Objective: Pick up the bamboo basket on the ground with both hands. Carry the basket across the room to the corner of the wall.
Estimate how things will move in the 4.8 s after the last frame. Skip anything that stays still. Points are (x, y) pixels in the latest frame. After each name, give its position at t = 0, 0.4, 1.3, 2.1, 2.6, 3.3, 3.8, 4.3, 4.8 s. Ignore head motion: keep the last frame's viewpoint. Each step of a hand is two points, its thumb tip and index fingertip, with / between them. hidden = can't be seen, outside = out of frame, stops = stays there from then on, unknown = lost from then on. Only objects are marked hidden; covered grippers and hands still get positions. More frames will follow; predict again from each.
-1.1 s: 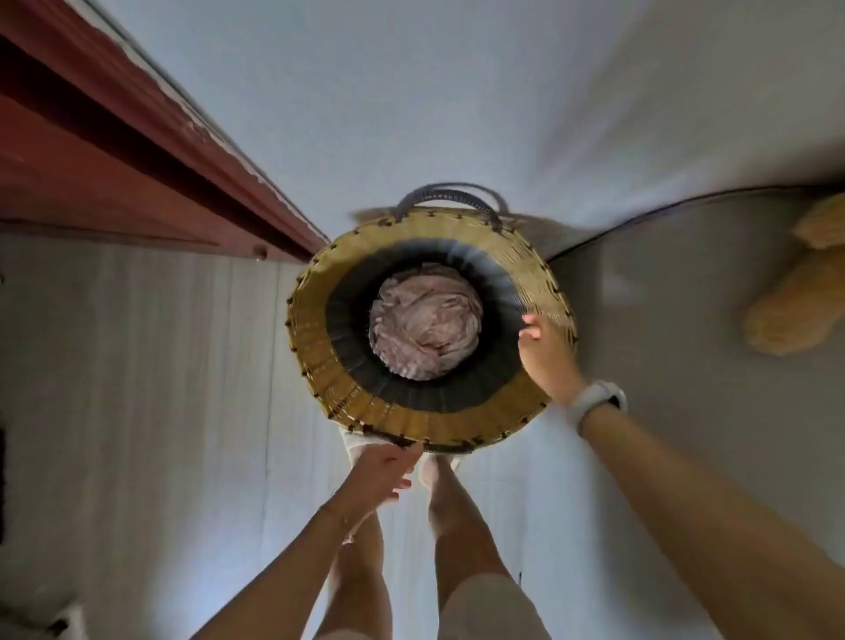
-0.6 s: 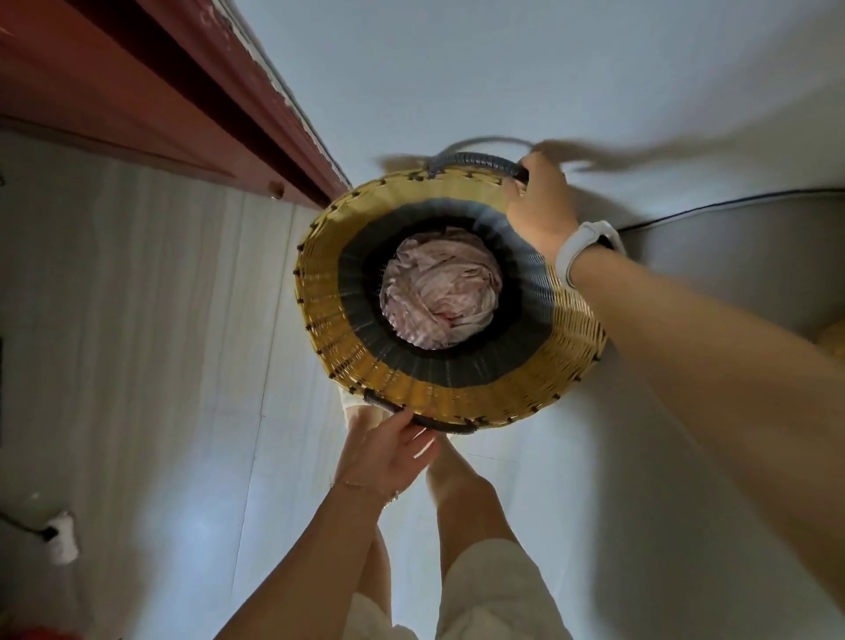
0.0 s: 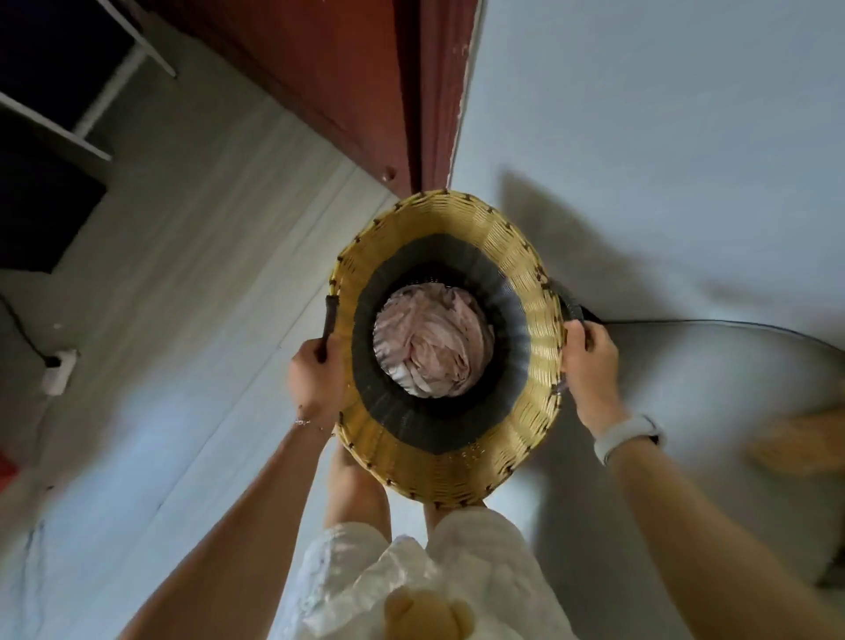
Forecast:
woven bamboo basket with pink cloth: (445, 347) (308, 434) outside outside outside outside outside outside outside
left hand: (332, 332)/(339, 356) (160, 458)/(188, 473) outside outside outside outside outside outside outside
right hand: (568, 322)/(559, 328) (444, 355)/(439, 377) outside outside outside outside outside outside outside

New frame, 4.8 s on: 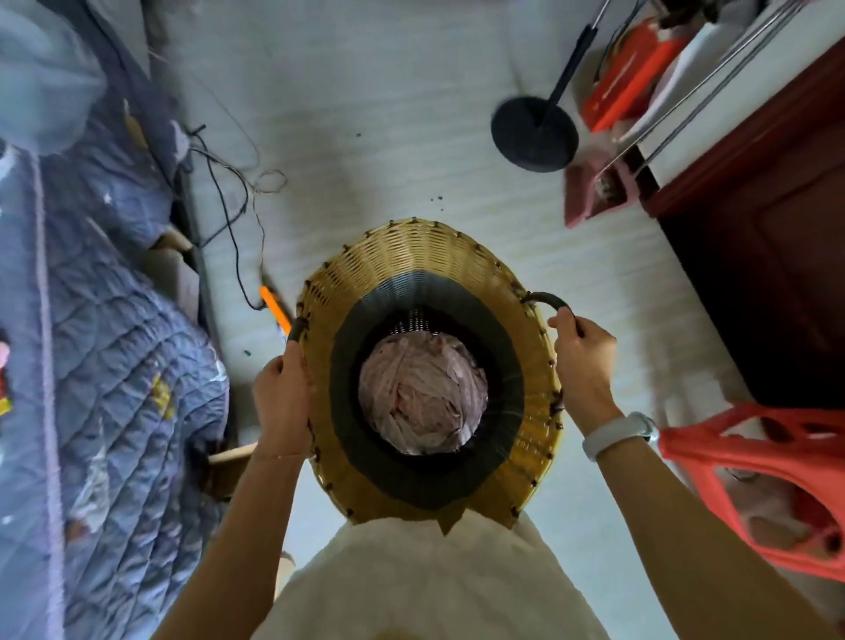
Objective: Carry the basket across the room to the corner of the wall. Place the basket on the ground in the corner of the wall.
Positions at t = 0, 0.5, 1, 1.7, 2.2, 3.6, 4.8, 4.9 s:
woven bamboo basket with pink cloth: (428, 380) (379, 154) outside outside outside outside outside outside
left hand: (299, 350)/(304, 375) (264, 124)/(275, 136) outside outside outside outside outside outside
right hand: (568, 310)/(549, 328) (492, 89)/(488, 126) outside outside outside outside outside outside

